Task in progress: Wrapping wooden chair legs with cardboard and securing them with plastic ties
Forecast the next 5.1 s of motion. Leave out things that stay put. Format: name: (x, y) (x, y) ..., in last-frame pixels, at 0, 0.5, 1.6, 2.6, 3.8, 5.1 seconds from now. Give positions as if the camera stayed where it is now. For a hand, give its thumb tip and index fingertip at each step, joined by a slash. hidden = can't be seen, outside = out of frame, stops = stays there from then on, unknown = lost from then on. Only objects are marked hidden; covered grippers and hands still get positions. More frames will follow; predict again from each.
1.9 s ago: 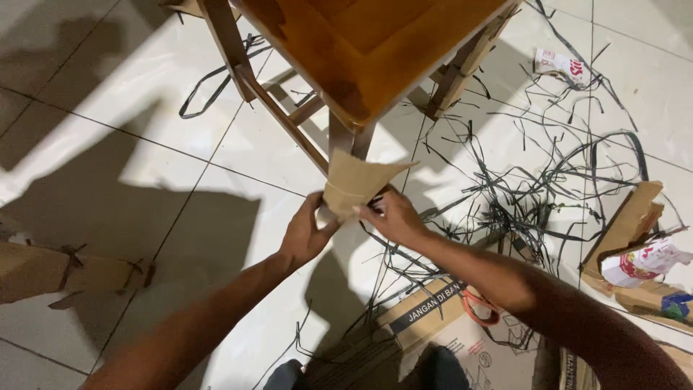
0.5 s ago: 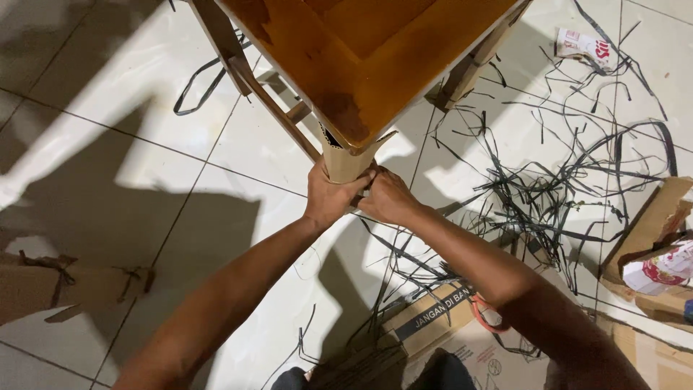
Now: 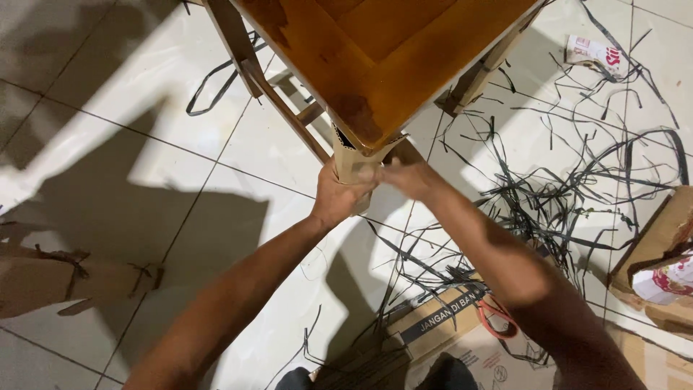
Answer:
brown cardboard sleeve: (355, 167) (348, 168) (368, 172) (372, 176) (384, 195) (379, 187)
left hand: (382, 180)/(366, 159) (375, 193)/(367, 178) (359, 165)/(367, 162) (351, 164)/(361, 156) (362, 189)/(372, 174) (374, 186)/(362, 154)
right hand: (359, 172)/(391, 169) (345, 178)/(343, 154) (335, 174)/(388, 132) (346, 168)/(376, 142) (368, 208)/(393, 181) (361, 197)/(380, 163)

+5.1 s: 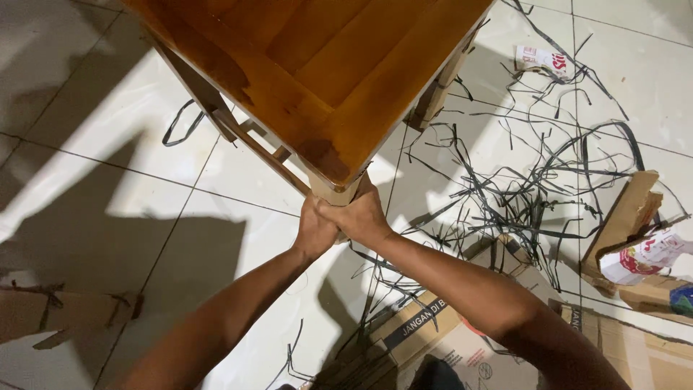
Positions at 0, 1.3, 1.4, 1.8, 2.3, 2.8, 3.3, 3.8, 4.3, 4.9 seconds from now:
brown cardboard sleeve: (336, 193) (335, 200) (336, 204) (336, 204) (338, 213) stops
black plastic tie: hidden hidden hidden hidden hidden hidden hidden hidden (500, 196) (397, 266)
left hand: (334, 193)/(322, 165) (350, 230)/(319, 191) (358, 232)/(324, 193) (342, 222)/(321, 205) (343, 247)/(309, 207) (392, 292)/(382, 280) (456, 250)/(452, 242) (473, 262)/(453, 246) (447, 249)/(438, 244) (390, 249)/(396, 264)
right hand: (321, 204)/(337, 171) (323, 221)/(345, 176) (328, 223)/(348, 177) (335, 224)/(355, 194) (338, 237)/(364, 192) (404, 242)/(415, 216) (477, 234)/(483, 228) (524, 219)/(521, 212) (505, 194)/(503, 186) (392, 306)/(388, 299)

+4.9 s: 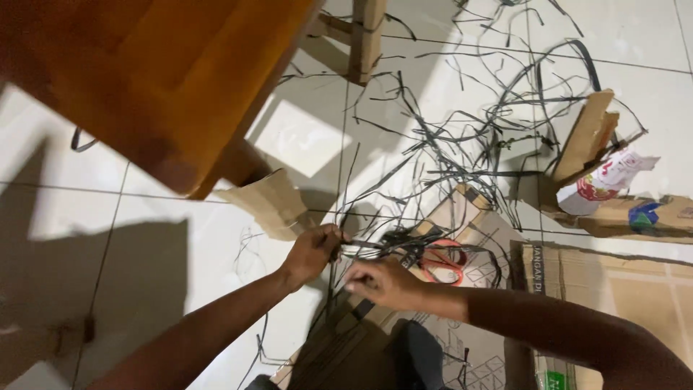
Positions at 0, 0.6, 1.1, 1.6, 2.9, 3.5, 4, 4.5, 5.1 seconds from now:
brown cardboard sleeve: (271, 203) (271, 203) (271, 203) (243, 190) (216, 196) (221, 215) (223, 231) (197, 242) (177, 252)
black plastic tie: (349, 245) (304, 262) (314, 194) (281, 178) hidden (184, 156) (206, 192) (220, 192) (240, 185)
left hand: (338, 230)/(347, 243) (307, 283)/(314, 289) (268, 246)/(225, 207) (282, 189)/(207, 150) (279, 206)/(229, 150) (174, 151)/(188, 150) (178, 182)/(200, 191) (201, 182)/(218, 196) (204, 189)/(220, 203)
right hand: (349, 287)/(344, 280) (306, 242)/(307, 248) (320, 192)/(316, 184) (278, 174)/(273, 178) (231, 196)/(237, 168) (230, 200)/(238, 163) (227, 212)/(236, 175) (227, 192)/(248, 142) (265, 179)/(265, 169)

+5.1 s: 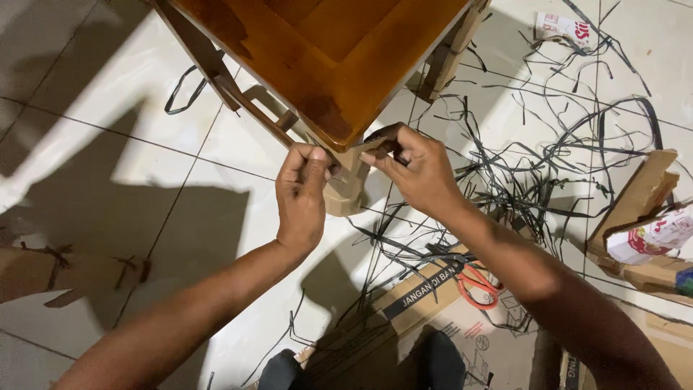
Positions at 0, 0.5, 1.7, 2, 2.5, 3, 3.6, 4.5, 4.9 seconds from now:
brown cardboard sleeve: (346, 175) (341, 190) stops
black plastic tie: (344, 155) (353, 156) (350, 181) (343, 164) (341, 165) (347, 164) stops
left hand: (317, 150)/(325, 166) (341, 164)/(343, 177) (347, 166)/(345, 181) (348, 169)/(345, 182) (356, 181)/(345, 187) (340, 170)/(343, 178) stops
right hand: (364, 154)/(366, 146) (362, 154)/(367, 158) (347, 200)/(344, 205) (355, 168)/(349, 164) (342, 164)/(344, 163) (359, 158)/(358, 176) (363, 175)/(370, 194) (357, 171)/(352, 165) (358, 169)/(357, 168)

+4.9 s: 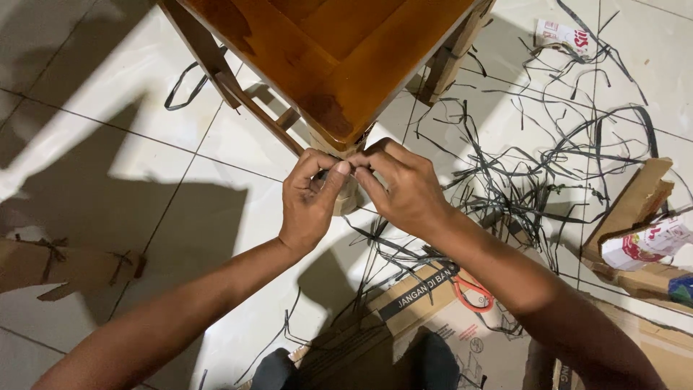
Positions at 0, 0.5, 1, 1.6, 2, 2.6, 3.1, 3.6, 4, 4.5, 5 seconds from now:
left hand: (343, 164)/(342, 176) (346, 165)/(345, 161) (343, 164)/(340, 165) (353, 176)/(341, 167) (348, 175)/(343, 181) (324, 163)/(328, 180) (344, 177)/(343, 186) (351, 179)/(348, 183) (341, 187)/(333, 185) (341, 187)/(333, 185) (345, 178)/(335, 180)
right hand: (358, 168)/(358, 166) (357, 166)/(362, 166) (356, 163)/(357, 164) (360, 166)/(357, 167) (357, 166)/(359, 167) (370, 152)/(376, 152) (379, 162)/(374, 173) (371, 172)/(373, 187) (374, 167)/(366, 185) (373, 149)/(370, 165) (382, 165)/(376, 185)

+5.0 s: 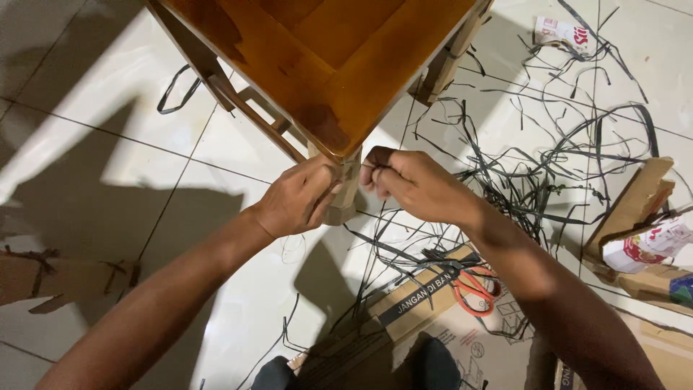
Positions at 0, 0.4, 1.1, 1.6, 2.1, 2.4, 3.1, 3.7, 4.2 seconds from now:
left hand: (341, 187)/(331, 189) (344, 186)/(335, 190) (343, 188)/(330, 190) (341, 186)/(340, 192) (329, 186)/(322, 200) (341, 196)/(335, 199) (338, 181)/(341, 177) (335, 171)/(341, 170) (338, 171)/(340, 169)
right hand: (380, 173)/(374, 193) (369, 171)/(379, 188) (353, 181)/(355, 189) (366, 167)/(362, 190) (376, 175)/(362, 168) (362, 186)/(349, 177) (356, 177)/(344, 175) (360, 178)/(345, 172) (361, 174)/(358, 172)

